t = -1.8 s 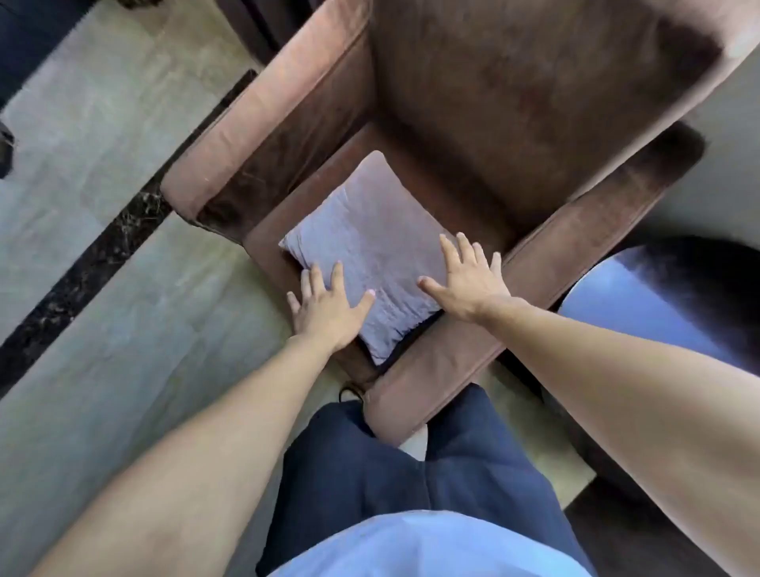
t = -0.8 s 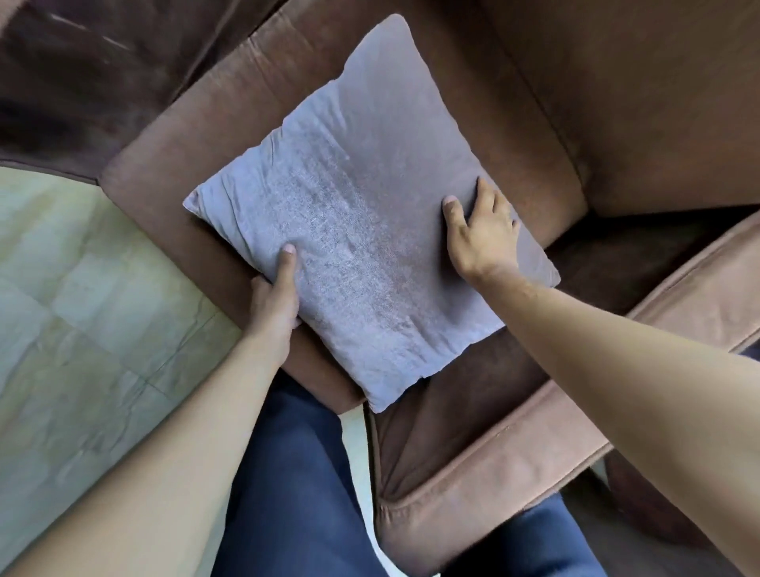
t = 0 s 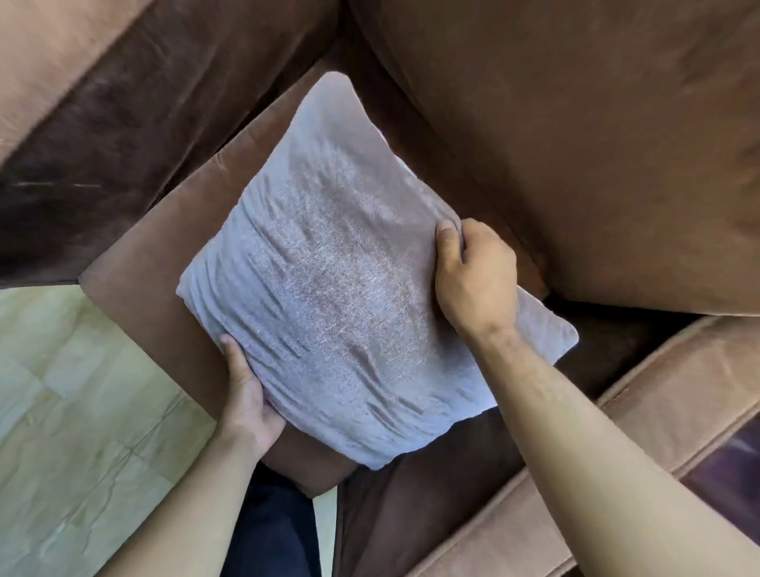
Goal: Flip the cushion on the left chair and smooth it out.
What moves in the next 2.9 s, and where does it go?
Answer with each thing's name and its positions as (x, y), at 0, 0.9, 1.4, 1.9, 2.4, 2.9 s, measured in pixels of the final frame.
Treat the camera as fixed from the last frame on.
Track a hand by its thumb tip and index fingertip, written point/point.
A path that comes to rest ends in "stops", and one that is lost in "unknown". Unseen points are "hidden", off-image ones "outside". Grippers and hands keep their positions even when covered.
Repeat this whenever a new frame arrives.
grey velvet cushion: (356, 285) (466, 160) (518, 193) (544, 192) (578, 182) (548, 170)
left hand: (220, 330)/(279, 320) (325, 163)/(314, 159) (474, 57)/(542, 10) outside outside (551, 12)/outside
right hand: (451, 222)/(459, 260) (620, 145)/(616, 137) (699, 302)/(698, 254) (720, 312)/(717, 290) outside (652, 184)/(670, 157)

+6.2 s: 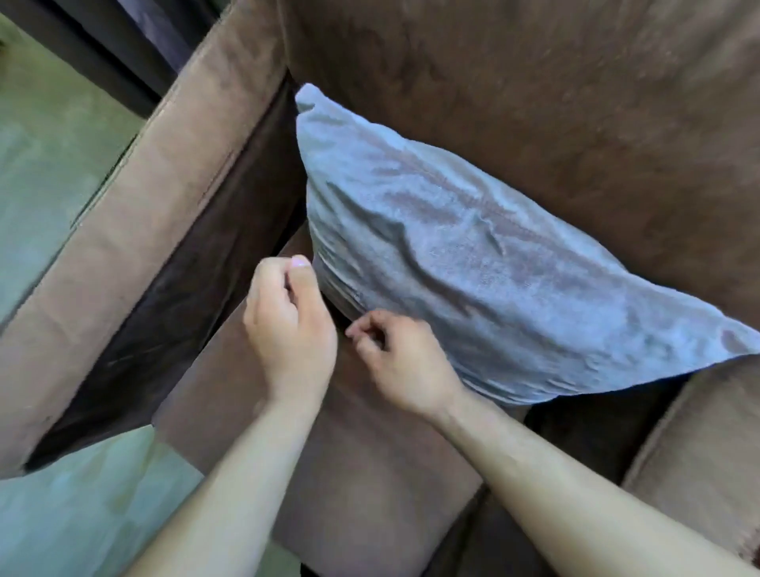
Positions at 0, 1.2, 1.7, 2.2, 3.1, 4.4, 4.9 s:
grey velvet cushion: (475, 268) (425, 243) (426, 263) (432, 254) (478, 283) (471, 275) (467, 267)
left hand: (310, 263)/(318, 281) (298, 295)/(302, 287) (284, 249)/(292, 241) (314, 97)/(310, 117) (446, 210)/(450, 193) (383, 272)/(385, 284) (369, 199)/(378, 155)
right hand: (357, 335)/(348, 342) (342, 43)/(346, 55) (430, 126)/(419, 116) (593, 237)/(580, 248) (674, 336)/(667, 307) (589, 358)/(568, 347) (690, 335)/(675, 299)

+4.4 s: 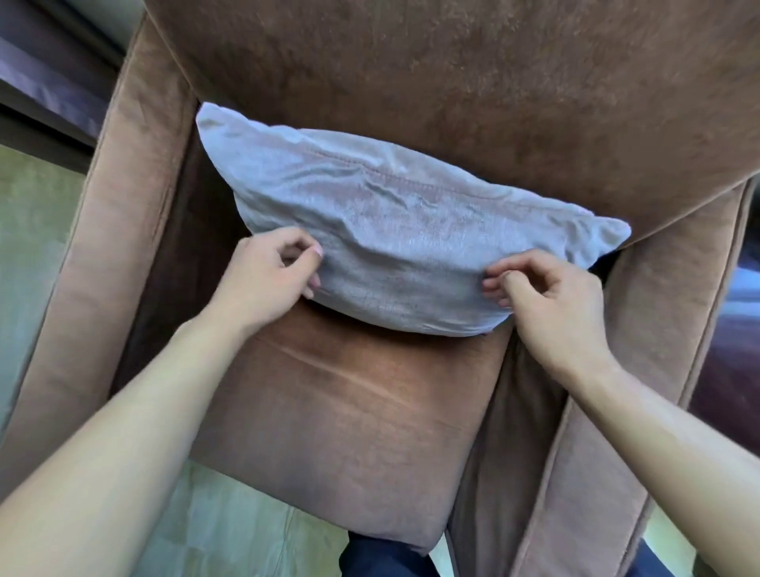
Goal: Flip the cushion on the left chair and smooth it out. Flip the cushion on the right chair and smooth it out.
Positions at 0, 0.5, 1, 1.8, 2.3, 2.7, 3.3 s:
left hand: (322, 253)/(327, 263) (291, 194)/(289, 154) (337, 282)/(301, 252) (543, 504)/(500, 444) outside outside outside
right hand: (504, 276)/(483, 272) (582, 235)/(562, 208) (563, 299)/(570, 277) (585, 501)/(591, 437) outside outside outside

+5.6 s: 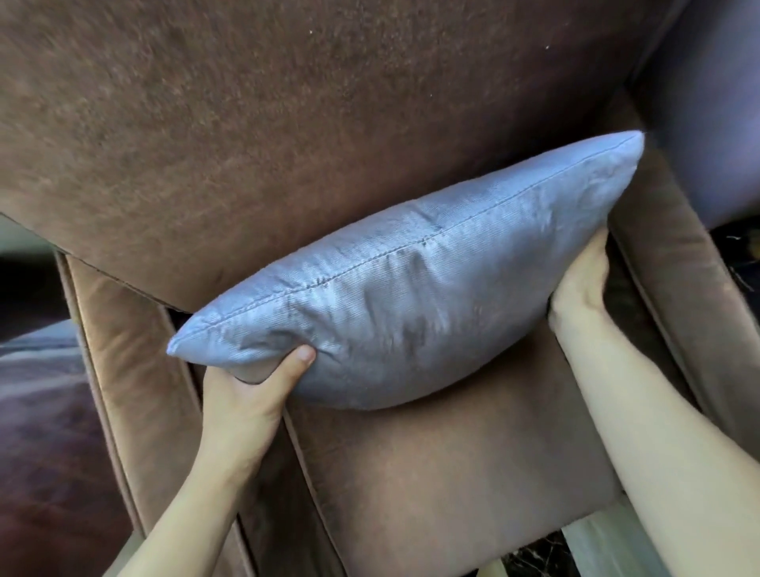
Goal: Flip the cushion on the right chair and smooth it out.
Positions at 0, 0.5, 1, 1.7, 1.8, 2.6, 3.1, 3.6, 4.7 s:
blue-grey satin cushion: hidden (393, 297) (396, 302) (403, 296) (408, 297) (409, 292) (400, 289) (406, 259) (440, 271)

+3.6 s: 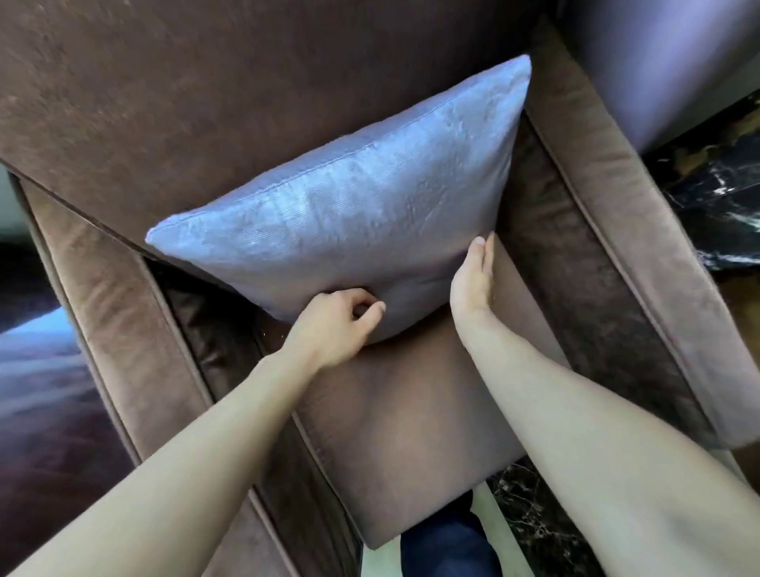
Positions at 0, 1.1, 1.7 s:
blue-grey satin cushion: (374, 214) (407, 224) (407, 224)
left hand: (377, 306)/(375, 306) (196, 518)/(203, 454) outside
right hand: (480, 240)/(488, 239) (252, 493)/(290, 450) outside

